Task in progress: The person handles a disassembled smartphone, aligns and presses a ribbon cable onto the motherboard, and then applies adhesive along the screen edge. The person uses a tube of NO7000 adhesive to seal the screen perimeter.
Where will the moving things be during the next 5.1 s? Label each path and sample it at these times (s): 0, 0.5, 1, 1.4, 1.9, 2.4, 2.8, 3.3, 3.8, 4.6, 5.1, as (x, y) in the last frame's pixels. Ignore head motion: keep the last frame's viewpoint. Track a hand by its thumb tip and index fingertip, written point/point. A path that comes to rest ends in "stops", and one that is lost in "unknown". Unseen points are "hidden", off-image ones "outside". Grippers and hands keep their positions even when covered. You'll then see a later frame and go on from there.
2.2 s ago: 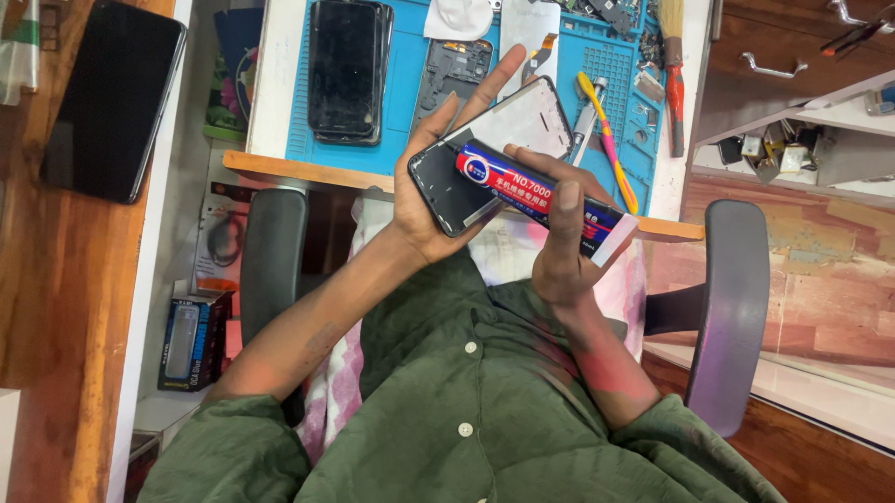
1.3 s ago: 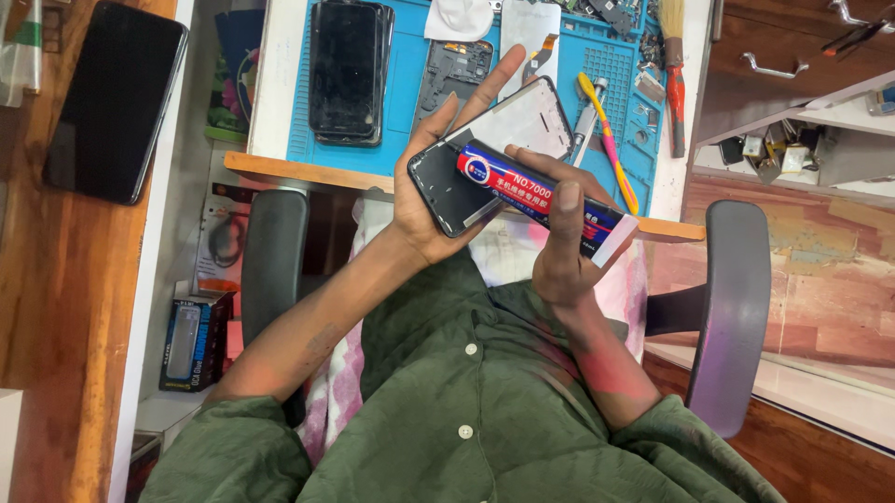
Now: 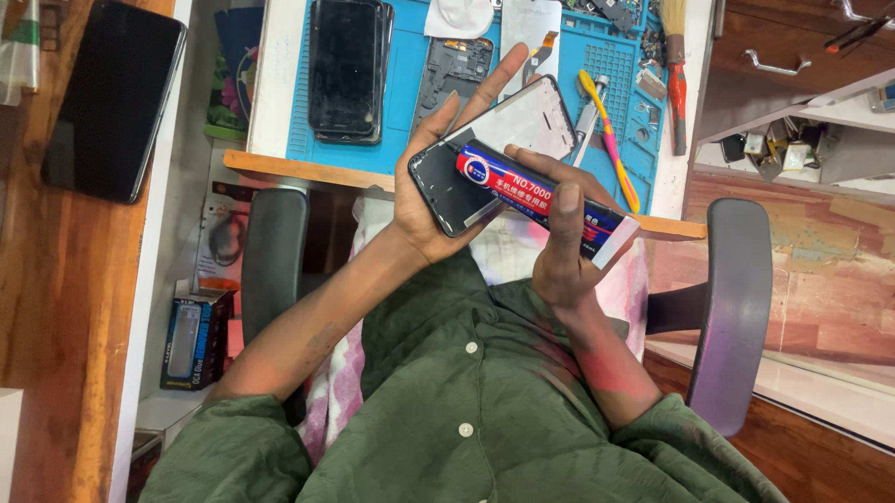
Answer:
right hand: (570, 185)/(528, 159) (573, 183)/(532, 156) (574, 184)/(533, 157) (576, 184)/(535, 156) (578, 182)/(538, 153) (579, 182)/(539, 153) (584, 177)/(543, 151) (583, 178)/(541, 151) (585, 183)/(544, 154) stops

